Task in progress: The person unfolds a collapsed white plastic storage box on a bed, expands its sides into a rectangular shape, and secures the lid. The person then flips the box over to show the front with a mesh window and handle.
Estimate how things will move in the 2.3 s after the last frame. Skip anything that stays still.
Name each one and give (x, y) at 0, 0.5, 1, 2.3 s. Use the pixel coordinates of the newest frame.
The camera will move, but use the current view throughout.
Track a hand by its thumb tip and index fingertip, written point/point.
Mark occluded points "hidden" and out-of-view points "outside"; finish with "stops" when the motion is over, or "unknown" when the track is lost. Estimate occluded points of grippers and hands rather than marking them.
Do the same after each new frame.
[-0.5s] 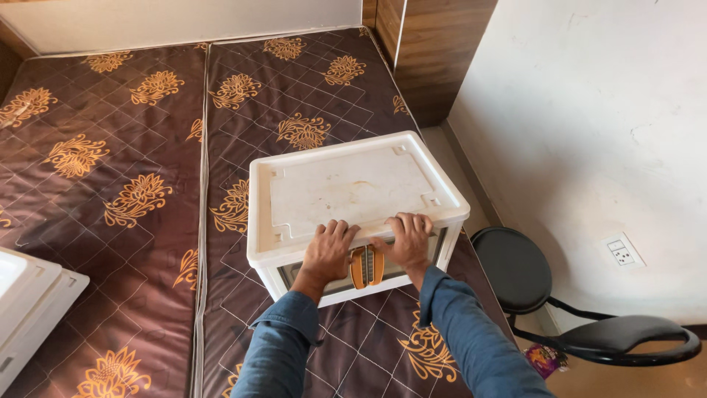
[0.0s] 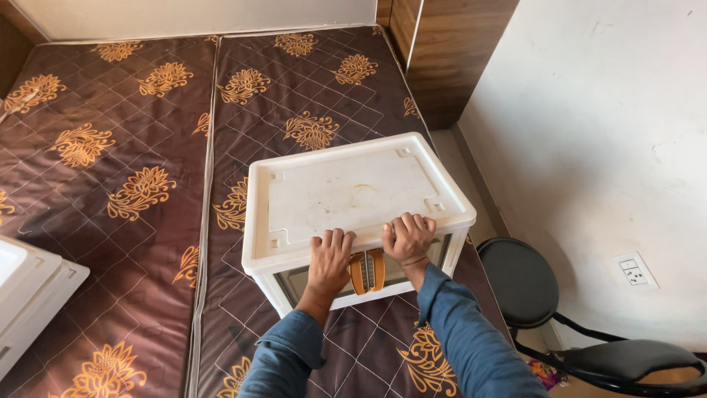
white plastic storage box with orange handles: (356, 214) (353, 203) (353, 170) (338, 188)
left hand: (352, 256)/(352, 235) (372, 254)/(371, 233) (342, 222)/(350, 203) (279, 338)/(266, 315)
right hand: (386, 223)/(395, 229) (397, 220)/(405, 219) (367, 214)/(385, 199) (331, 303)/(337, 284)

